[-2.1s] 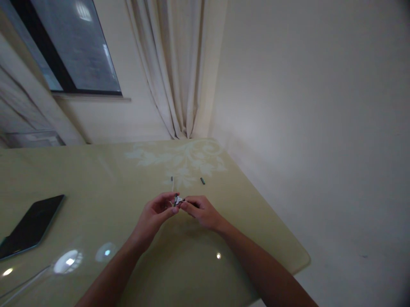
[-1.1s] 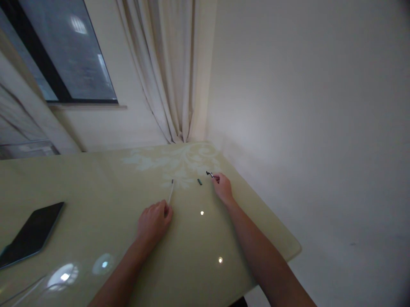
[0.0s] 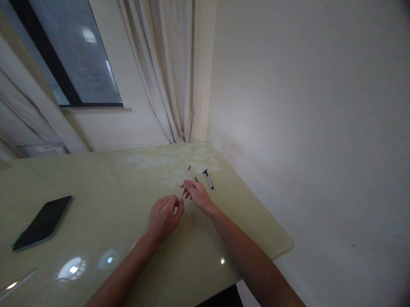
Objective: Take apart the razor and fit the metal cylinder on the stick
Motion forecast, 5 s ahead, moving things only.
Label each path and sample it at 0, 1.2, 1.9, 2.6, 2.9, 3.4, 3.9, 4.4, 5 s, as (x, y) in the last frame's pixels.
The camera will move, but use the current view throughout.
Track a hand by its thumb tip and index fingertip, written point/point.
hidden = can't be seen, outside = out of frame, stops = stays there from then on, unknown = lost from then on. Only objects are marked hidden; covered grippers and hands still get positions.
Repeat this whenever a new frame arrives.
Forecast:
small razor blade cartridge: (197, 180) (187, 187) (174, 198) (177, 198) (176, 199) stops
white toothbrush with dark bristles: (185, 184) (203, 178) (184, 190) (184, 189) (184, 189) (182, 191) (186, 189) (183, 190) (182, 191)
left hand: (180, 201)/(177, 209) (189, 191)/(186, 189) (175, 203)/(173, 195) (178, 204)/(176, 193) (178, 204)/(174, 196) (177, 204)/(176, 202) (175, 204)/(174, 202) (180, 213)/(179, 199) (180, 210)/(178, 198)
right hand: (184, 179)/(182, 189) (199, 173)/(198, 183) (177, 194)/(180, 200) (178, 193)/(181, 201) (177, 195)/(180, 202) (177, 198)/(181, 204) (180, 195)/(183, 199) (180, 198)/(183, 202) (177, 200)/(180, 204)

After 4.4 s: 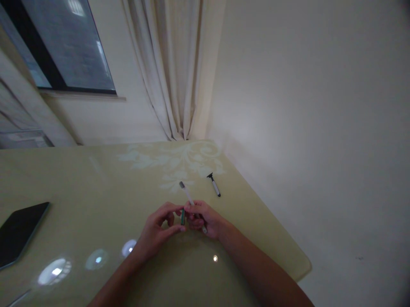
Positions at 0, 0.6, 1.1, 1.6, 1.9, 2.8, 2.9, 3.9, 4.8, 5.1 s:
small razor blade cartridge: (183, 217) (181, 214) (168, 200) (166, 200) (166, 198) (168, 196) (167, 193) (172, 189) stops
white toothbrush with dark bristles: (193, 204) (191, 205) (185, 203) (183, 200) (185, 197) (188, 197) (185, 199) (188, 189) (188, 189) (187, 193)
left hand: (184, 226)/(183, 208) (184, 222)/(181, 206) (172, 205)/(169, 197) (170, 205)/(168, 197) (170, 203)/(168, 195) (171, 201)/(168, 191) (172, 198)/(169, 188) (176, 193)/(174, 186) stops
right hand: (185, 209)/(187, 213) (182, 211)/(184, 215) (184, 201)/(178, 210) (182, 201)/(178, 206) (185, 198)/(181, 204) (185, 196)/(184, 201) (185, 196)/(184, 201) (188, 189)/(186, 193) (187, 191)/(185, 195) (186, 192)/(185, 196)

